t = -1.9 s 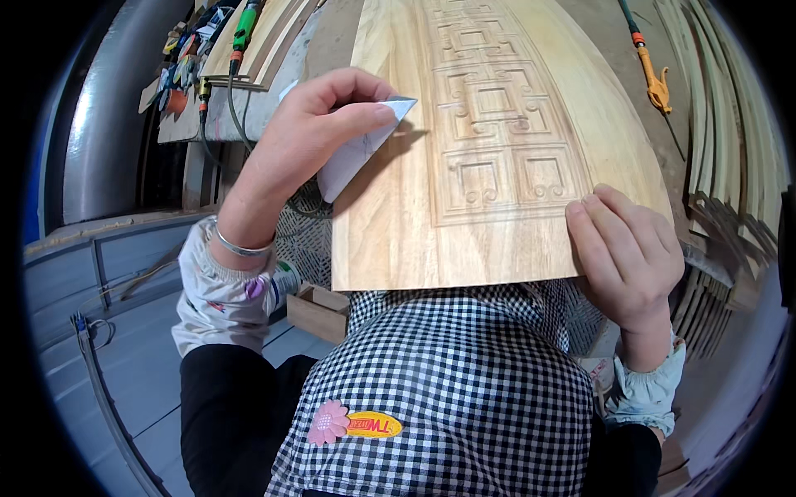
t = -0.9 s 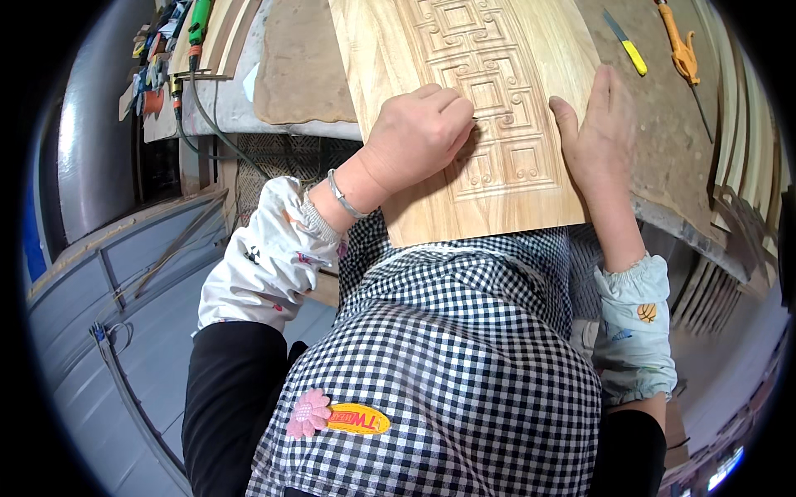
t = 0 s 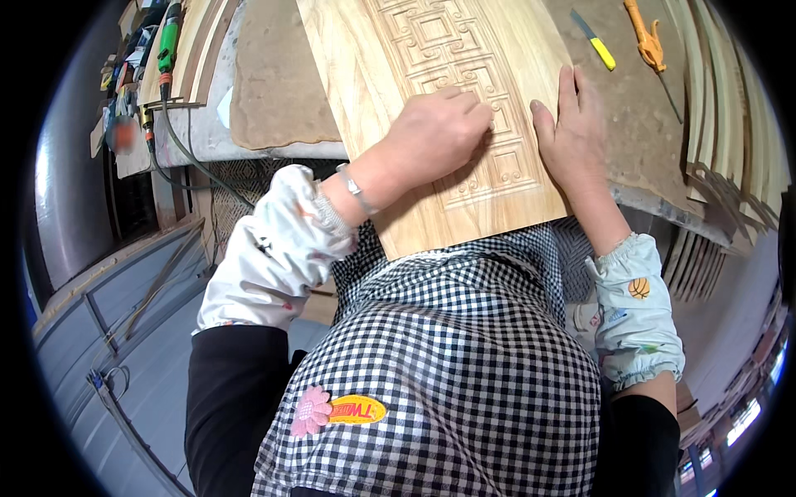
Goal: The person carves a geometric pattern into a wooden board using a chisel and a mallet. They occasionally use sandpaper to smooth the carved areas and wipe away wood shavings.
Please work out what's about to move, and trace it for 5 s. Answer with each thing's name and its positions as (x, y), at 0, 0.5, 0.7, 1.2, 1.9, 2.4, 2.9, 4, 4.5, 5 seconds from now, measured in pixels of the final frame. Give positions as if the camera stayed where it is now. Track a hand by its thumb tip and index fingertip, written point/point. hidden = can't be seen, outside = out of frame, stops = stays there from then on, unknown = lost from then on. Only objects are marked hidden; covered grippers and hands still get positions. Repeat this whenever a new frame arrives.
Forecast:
carved wooden board: (443, 57) (427, 44) (417, 51) (420, 46) (440, 46) (478, 61) (473, 69) hidden (475, 66) (484, 73)
folded pale blue sandpaper: hidden hidden hidden (342, 87) (357, 36) (381, 51) (376, 53) hidden (376, 50) (380, 52)
yellow-handled blade knife: (595, 40) (595, 40) (595, 40) (595, 40) (610, 35) (566, 161) (565, 161) (552, 166) (556, 157) (521, 171)
left hand: (482, 129)/(470, 128) (472, 111)/(462, 110) (402, 42)/(398, 48) (356, 112)/(326, 86) (379, 66)/(339, 38) (410, 82)/(366, 52) (404, 86)/(361, 54) unknown
right hand: (536, 105)/(568, 70) (516, 102)/(547, 69) (510, 96)/(539, 62) (541, 87)/(556, 57) (603, 38)/(602, 38) (585, 157)/(585, 155) (566, 160)/(569, 154) (547, 163)/(546, 161) (560, 147)/(559, 142) (531, 172)/(532, 170)

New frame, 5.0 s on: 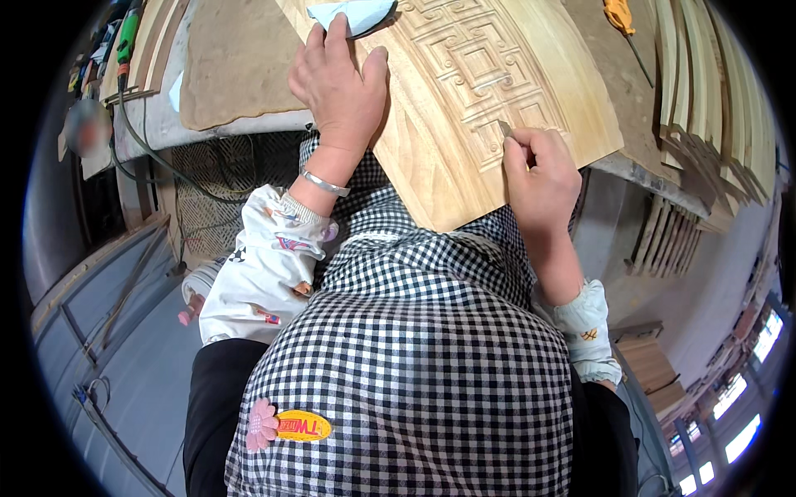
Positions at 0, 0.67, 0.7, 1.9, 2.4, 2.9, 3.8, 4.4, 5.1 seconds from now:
carved wooden board: (464, 40) (460, 37) (460, 37) hidden (459, 39) (459, 35) (453, 34) (426, 8) outside
folded pale blue sandpaper: (353, 15) (352, 17) (352, 17) hidden (358, 18) (359, 16) (357, 17) (196, 12) (196, 12)
yellow-handled blade knife: (509, 132) (490, 132) (491, 134) (495, 131) (496, 132) (545, 116) (550, 98) (471, 132) (184, 9)
right hand: (512, 142)/(513, 140) (511, 134)/(513, 135) (512, 135)/(514, 135) (509, 134)/(509, 127) (507, 135)/(508, 135) (554, 121)/(554, 122) (558, 109)/(558, 101) (532, 166)/(529, 159) (544, 176)/(478, 182)

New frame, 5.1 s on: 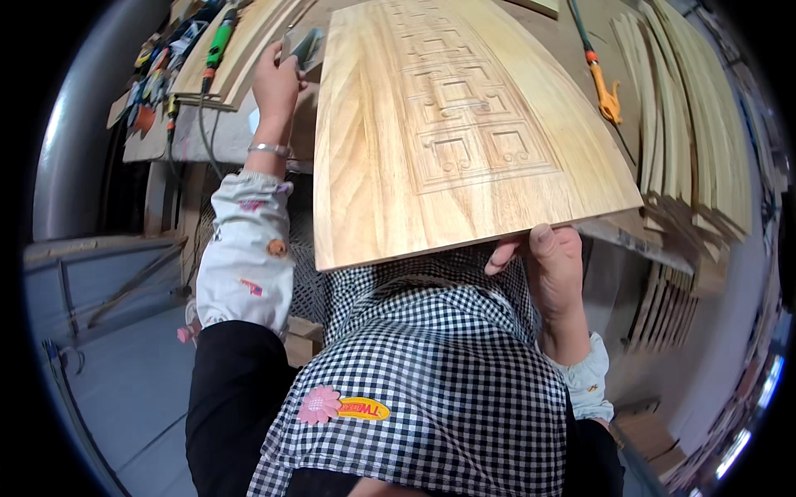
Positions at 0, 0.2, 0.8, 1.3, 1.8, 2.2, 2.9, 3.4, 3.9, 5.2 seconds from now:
carved wooden board: (455, 97) (431, 81) (424, 89) (428, 92) (431, 95) (429, 94) (429, 97) (429, 98) (423, 102) (422, 106)
yellow-handled blade knife: (285, 47) (257, 97) (355, 124) (435, 124) (441, 128) (441, 102) (450, 139) stops
left hand: (298, 55)/(293, 46) (261, 103)/(266, 98) (327, 141)/(340, 119) (410, 124)/(419, 113) (422, 125)/(428, 114) (417, 110)/(423, 102) (423, 131)/(429, 121) (431, 140)/(435, 132) stops
right hand: (543, 220)/(499, 231) (507, 218)/(472, 233) (475, 229)/(453, 241) (464, 236)/(447, 259) (458, 241)/(448, 265) (458, 245)/(449, 267) (456, 249)/(446, 268) (457, 248)/(445, 269) (460, 248)/(446, 271) (454, 252)/(441, 270)

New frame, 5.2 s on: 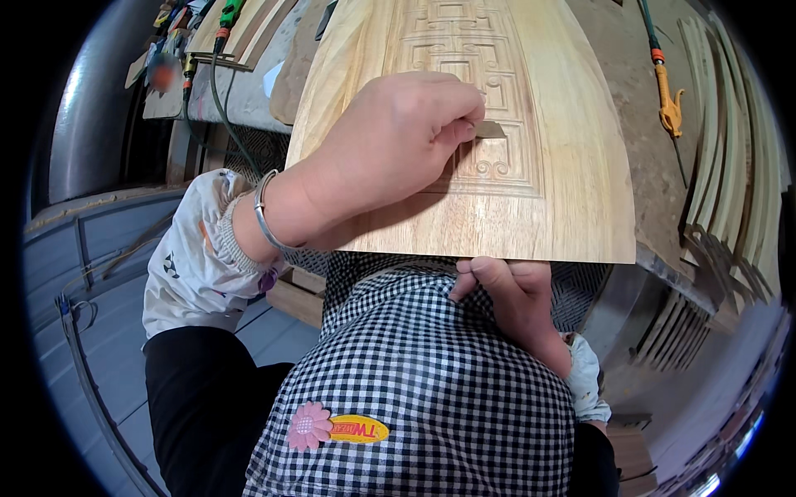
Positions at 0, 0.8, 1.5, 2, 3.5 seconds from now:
carved wooden board: (454, 80) (458, 78) (460, 77) (468, 90) (481, 110)
yellow-handled blade knife: (488, 130) (485, 132) (493, 133) (428, 135) (514, 181)
left hand: (464, 128)/(468, 119) (459, 132)/(467, 123) (467, 134)/(475, 125) (404, 147)/(413, 137) (442, 89)/(439, 79)
right hand: (471, 260)/(453, 276) (469, 263)/(458, 289) (472, 260)/(460, 286) (490, 254)/(472, 270) (528, 185)/(532, 179)

